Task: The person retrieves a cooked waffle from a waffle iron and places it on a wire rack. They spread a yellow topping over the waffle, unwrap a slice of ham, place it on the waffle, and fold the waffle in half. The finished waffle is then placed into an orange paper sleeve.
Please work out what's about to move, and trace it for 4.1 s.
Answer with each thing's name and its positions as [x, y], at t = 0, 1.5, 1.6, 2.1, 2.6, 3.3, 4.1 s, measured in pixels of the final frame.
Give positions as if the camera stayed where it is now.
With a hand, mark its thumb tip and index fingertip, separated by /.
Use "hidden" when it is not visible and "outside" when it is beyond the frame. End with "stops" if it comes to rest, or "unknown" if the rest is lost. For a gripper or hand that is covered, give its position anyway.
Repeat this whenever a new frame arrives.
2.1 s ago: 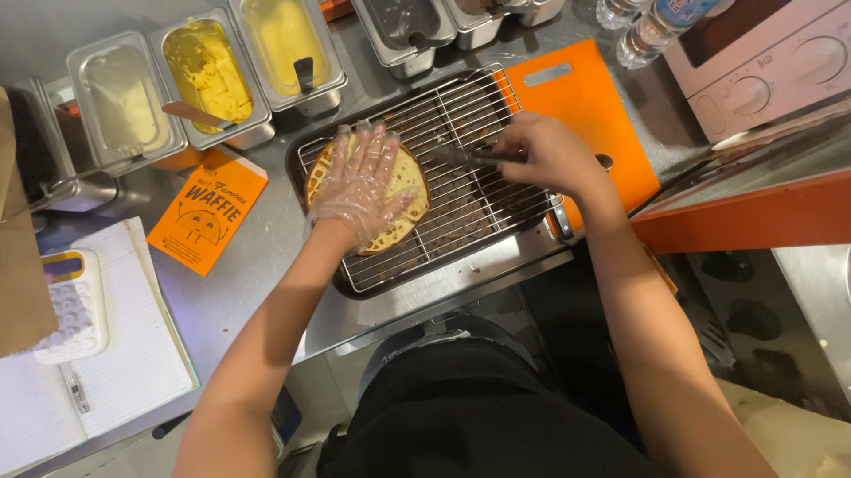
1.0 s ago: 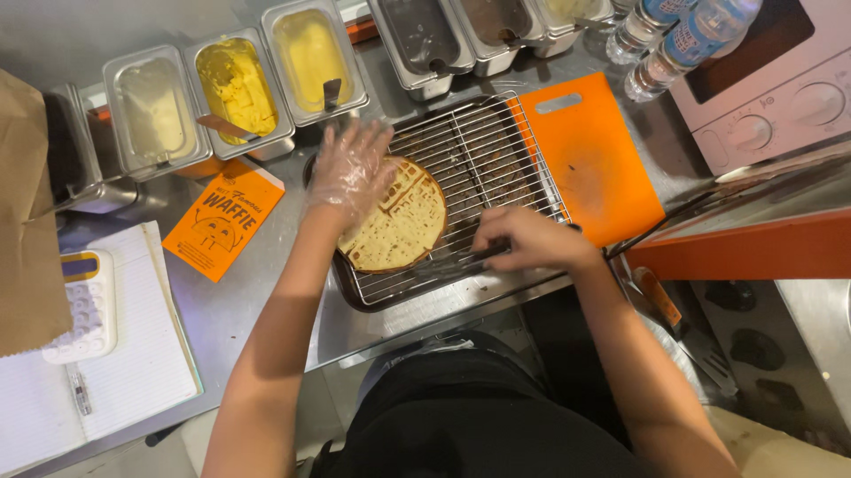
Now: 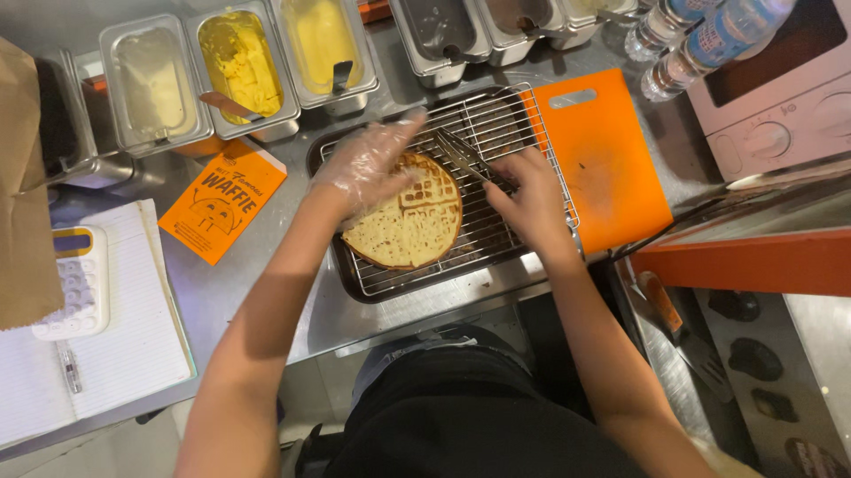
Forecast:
metal tongs: [481, 169] [582, 147] stops
metal spreading spatula: [231, 108] [231, 108] [231, 108] [225, 78] [219, 48] [273, 71] [467, 225]
left hand: [417, 179]/[417, 114] [414, 224]/[367, 182] [404, 219]/[352, 187] [218, 134]/[232, 132] [208, 126]/[228, 128] [208, 124]/[228, 131] [393, 180]/[402, 136]
right hand: [490, 187]/[498, 171] [528, 156]/[545, 121] [449, 157]/[439, 125] [238, 107]/[248, 105] [235, 34]/[241, 32] [284, 52]/[272, 50] [489, 272]/[476, 237]

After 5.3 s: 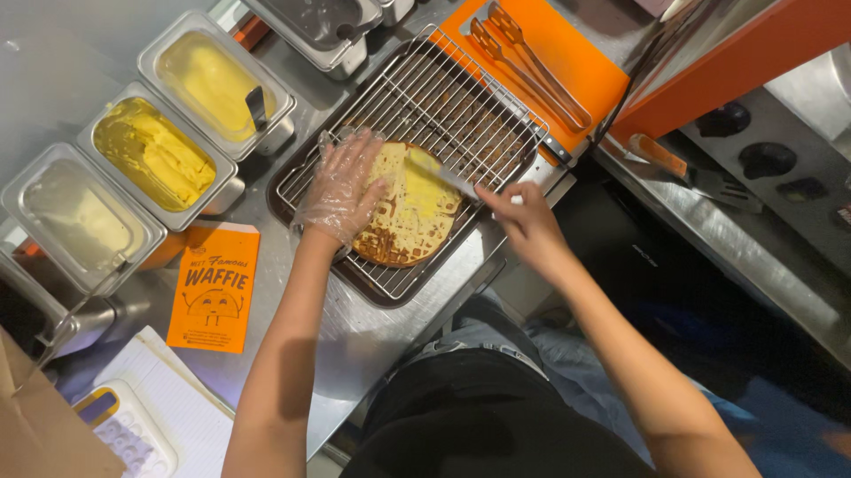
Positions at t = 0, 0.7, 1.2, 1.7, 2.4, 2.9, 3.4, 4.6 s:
metal spreading spatula: [460, 183] [458, 239] [465, 178] [479, 242] [454, 257] [465, 270] [458, 233] [186, 122]
left hand: [384, 181]/[377, 137] [378, 176]/[379, 136] [375, 176]/[378, 135] [373, 174]/[375, 133] [370, 175]/[374, 134] [371, 178]/[378, 138] [333, 204]/[333, 182] [210, 220]/[224, 209]
right hand: [500, 222]/[473, 195] [519, 258]/[484, 237] [513, 210]/[477, 185] [531, 286]/[493, 256] [497, 286]/[463, 262] [501, 284]/[497, 279] [514, 254]/[502, 250] [219, 85]/[207, 78]

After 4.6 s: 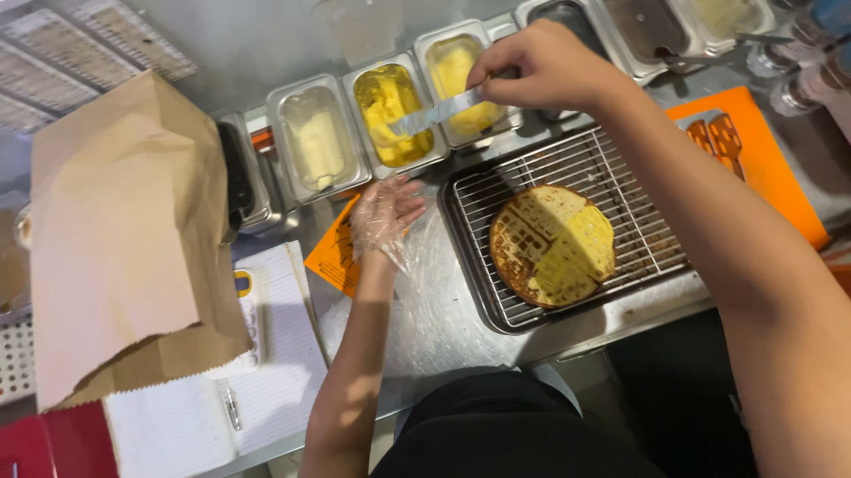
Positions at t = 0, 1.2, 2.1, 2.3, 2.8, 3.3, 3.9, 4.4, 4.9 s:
metal spreading spatula: [443, 110] [628, 298] [609, 298] [587, 315] [564, 306] [571, 313] [537, 212] [490, 178] [451, 151]
left hand: [387, 185]/[398, 181] [534, 213]/[537, 177] [532, 211]/[536, 176] [532, 211]/[537, 174] [529, 211]/[534, 170] [530, 209]/[536, 172] [496, 244]/[502, 212] [378, 326]/[389, 287] [479, 280]/[487, 260]
right hand: [485, 94]/[475, 84] [651, 364]/[650, 322] [623, 367]/[624, 325] [615, 374]/[611, 336] [599, 363]/[583, 325] [617, 373]/[596, 335] [585, 255]/[579, 236] [386, 129]/[383, 129] [596, 243]/[619, 255]

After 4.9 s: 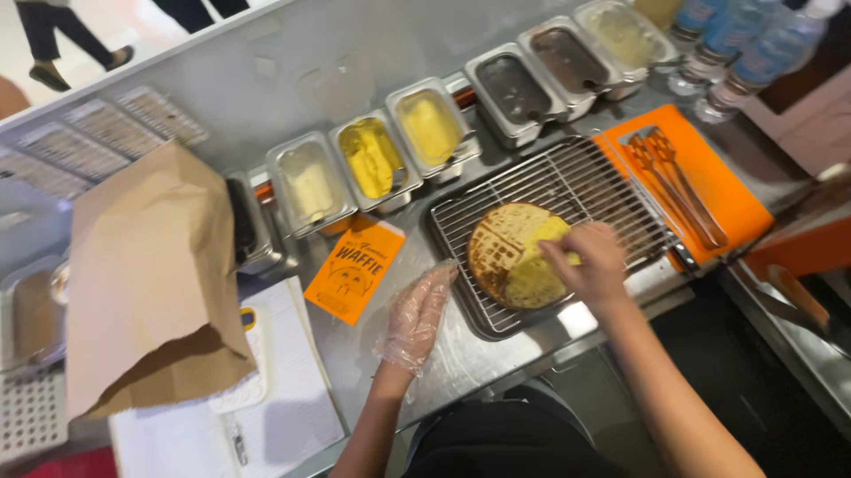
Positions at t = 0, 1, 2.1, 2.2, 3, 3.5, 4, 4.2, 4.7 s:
metal tongs: [675, 187] [708, 184] hidden hidden hidden hidden hidden hidden hidden
left hand: [440, 290]/[446, 272] [565, 258]/[570, 249] outside outside outside outside outside outside outside
right hand: [536, 242]/[557, 249] [675, 208]/[679, 205] unknown

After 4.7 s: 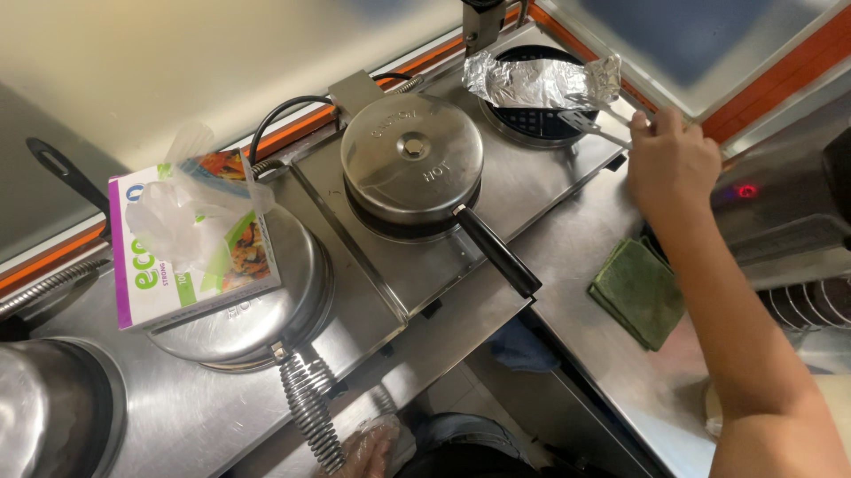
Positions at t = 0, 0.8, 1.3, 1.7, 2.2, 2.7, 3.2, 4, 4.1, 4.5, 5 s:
metal tongs: [614, 127] [591, 57] [441, 370] outside outside outside outside outside outside outside outside
aluminium foil wrapper: [541, 82] [554, 36] outside outside hidden outside outside outside outside outside outside
left hand: [372, 439]/[376, 421] outside/[386, 452] outside outside outside outside outside outside outside outside outside
right hand: [636, 130]/[653, 139] [592, 87]/[612, 88] unknown

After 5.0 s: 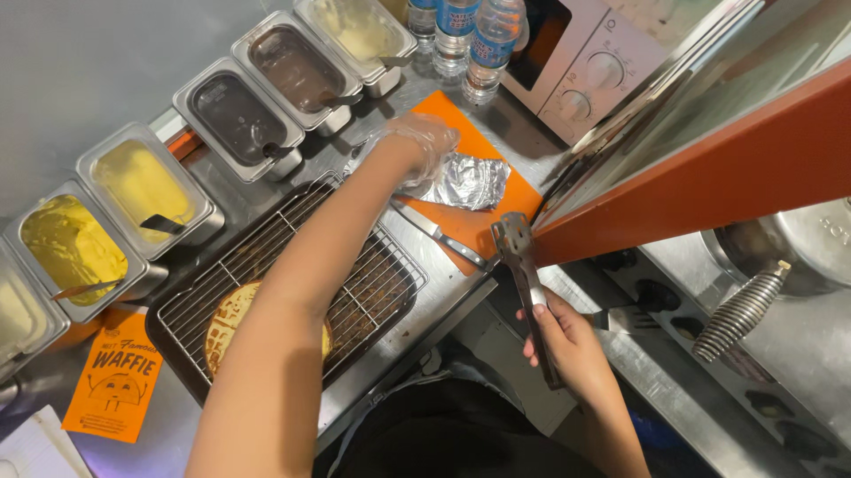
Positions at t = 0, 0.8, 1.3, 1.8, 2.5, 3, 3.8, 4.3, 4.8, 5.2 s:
metal tongs: [528, 292] [469, 255] [483, 202] [450, 243] [439, 234] [445, 239] [482, 216] [473, 218] [454, 201] [422, 284]
aluminium foil wrapper: [439, 174] [403, 208] [396, 208] [398, 211] [418, 192] [407, 191] [373, 183] [288, 235] [295, 288] [314, 377]
slice of ham: hidden hidden [410, 198] [410, 198] [417, 180] [410, 181] [443, 165] [442, 167] [458, 179] [458, 179]
left hand: [435, 171]/[445, 148] [384, 255]/[390, 252] [381, 266]/[390, 259] [350, 209]/[332, 201] [376, 181]/[354, 164] [370, 171]/[357, 144] [332, 161]/[316, 156] [232, 235]/[207, 222] [173, 292]/[150, 239] [224, 346]/[210, 301]
right hand: [541, 309]/[525, 294] [481, 272]/[484, 245] [498, 224]/[499, 212] [467, 270]/[472, 247] [450, 258]/[455, 236] [460, 260]/[465, 242] [493, 247]/[495, 234] [487, 242]/[489, 222] [447, 236]/[422, 234] [408, 322]/[394, 300]

